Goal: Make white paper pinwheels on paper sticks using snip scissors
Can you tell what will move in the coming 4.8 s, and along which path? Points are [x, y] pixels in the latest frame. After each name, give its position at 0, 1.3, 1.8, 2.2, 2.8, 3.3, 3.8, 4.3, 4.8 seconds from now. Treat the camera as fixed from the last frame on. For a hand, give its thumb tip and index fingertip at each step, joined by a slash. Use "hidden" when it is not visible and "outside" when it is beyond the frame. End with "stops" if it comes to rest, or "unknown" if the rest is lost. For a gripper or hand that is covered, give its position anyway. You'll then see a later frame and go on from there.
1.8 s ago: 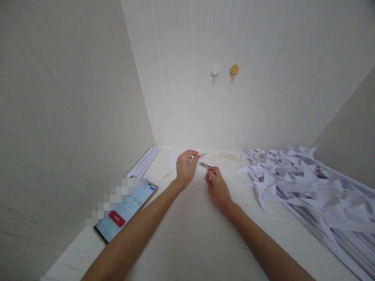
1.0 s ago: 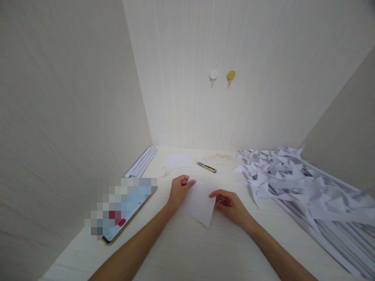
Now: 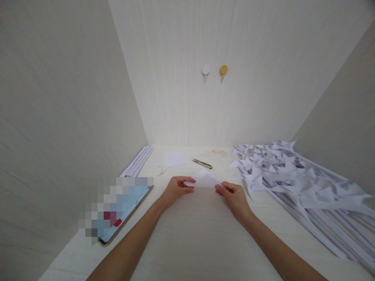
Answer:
white paper square: [203, 181] [196, 179] [190, 182] [207, 200] [211, 206] [211, 206] [211, 206] [211, 206] [210, 193]
left hand: [194, 189]/[195, 182] [195, 176]/[199, 180] [191, 176]/[192, 184] [210, 197]/[209, 199] [213, 203]/[212, 203] [213, 202]/[212, 204] [212, 203]/[211, 205] [213, 203]/[211, 205] [203, 190]/[200, 190]
right hand: [214, 185]/[214, 191] [198, 198]/[196, 204] [199, 208]/[200, 216] [213, 180]/[209, 181] [214, 182]/[211, 183] [214, 182]/[212, 184] [215, 182]/[213, 184] [213, 182]/[213, 187] [220, 177]/[217, 183]

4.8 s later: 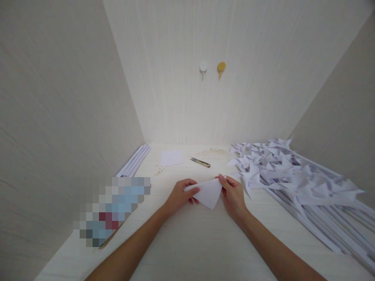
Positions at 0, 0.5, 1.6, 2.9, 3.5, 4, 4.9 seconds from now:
white paper square: [208, 192] [188, 188] [182, 193] [182, 193] [190, 187] [202, 185] [203, 187]
left hand: [202, 188]/[199, 188] [180, 171]/[182, 175] [179, 169]/[181, 169] [177, 170]/[180, 172] [178, 168]/[183, 168] [185, 172]/[190, 172] [183, 171]/[194, 172]
right hand: [218, 175]/[216, 181] [203, 187]/[208, 196] [196, 201]/[205, 208] [195, 202]/[206, 211] [205, 185]/[210, 192] [219, 175]/[214, 176] [216, 175]/[211, 175]

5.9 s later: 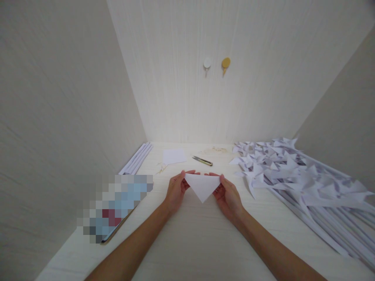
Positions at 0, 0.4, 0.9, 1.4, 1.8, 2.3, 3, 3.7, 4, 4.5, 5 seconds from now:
white paper square: [203, 186] [201, 185] [200, 185] [207, 186] [208, 198] [209, 200] [207, 207] [209, 203] [213, 197] [217, 192] [197, 188]
left hand: [186, 170]/[195, 171] [185, 170]/[194, 172] [185, 171]/[193, 172] [191, 174]/[197, 177] [202, 189]/[197, 199] [206, 192]/[199, 200] [207, 191]/[199, 201] [206, 189]/[200, 198] [205, 189]/[200, 197] [200, 186]/[196, 193] [184, 170]/[181, 180]
right hand: [219, 173]/[212, 175] [218, 173]/[211, 176] [216, 174]/[210, 175] [223, 172]/[216, 176] [218, 177]/[218, 189] [206, 183]/[211, 187] [208, 182]/[213, 191] [213, 179]/[216, 189] [219, 175]/[222, 185] [227, 172]/[227, 181] [211, 182]/[212, 185]

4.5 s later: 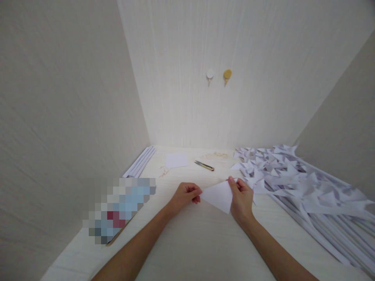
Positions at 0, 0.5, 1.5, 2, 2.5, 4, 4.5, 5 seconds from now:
white paper square: [219, 196] [200, 191] [190, 194] [199, 217] [204, 212] [207, 206] [204, 197] [199, 188]
left hand: [203, 190]/[199, 196] [187, 174]/[184, 184] [181, 173]/[181, 183] [200, 185]/[201, 191] [208, 195]/[203, 199] [208, 190]/[204, 198] [202, 184]/[199, 193] [196, 179]/[194, 188]
right hand: [229, 177]/[229, 186] [214, 186]/[215, 189] [202, 200]/[202, 202] [199, 202]/[206, 211] [208, 188]/[213, 201] [207, 189]/[210, 204] stops

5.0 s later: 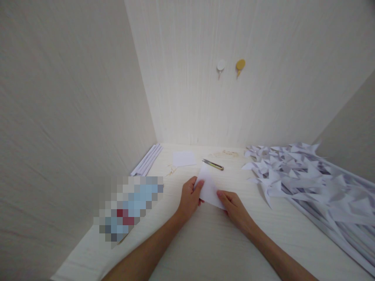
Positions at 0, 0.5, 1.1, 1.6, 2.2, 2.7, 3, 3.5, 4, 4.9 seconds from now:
white paper square: [209, 189] [202, 183] [203, 180] [207, 182] [210, 214] [208, 204] [212, 201] [214, 202] [210, 197] [214, 194]
left hand: [205, 180]/[203, 189] [199, 176]/[198, 185] [200, 175]/[199, 181] [202, 178]/[200, 183] [212, 189]/[209, 196] [211, 190]/[210, 195] [212, 189]/[215, 187] [214, 189]/[217, 192] [209, 183]/[211, 187] [208, 182]/[213, 184]
right hand: [215, 191]/[219, 207] [215, 192]/[221, 208] [218, 190]/[225, 208] [224, 186]/[219, 191] [213, 207]/[207, 208] [213, 201]/[219, 213] [215, 194]/[224, 206] [217, 192]/[226, 203] [214, 193]/[215, 201] [219, 190]/[222, 193]

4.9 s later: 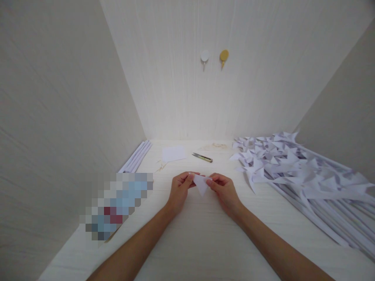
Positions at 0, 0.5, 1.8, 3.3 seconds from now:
right hand: [206, 181]/[209, 183] [207, 181]/[211, 184] [205, 181]/[205, 177] [202, 180]/[207, 193]

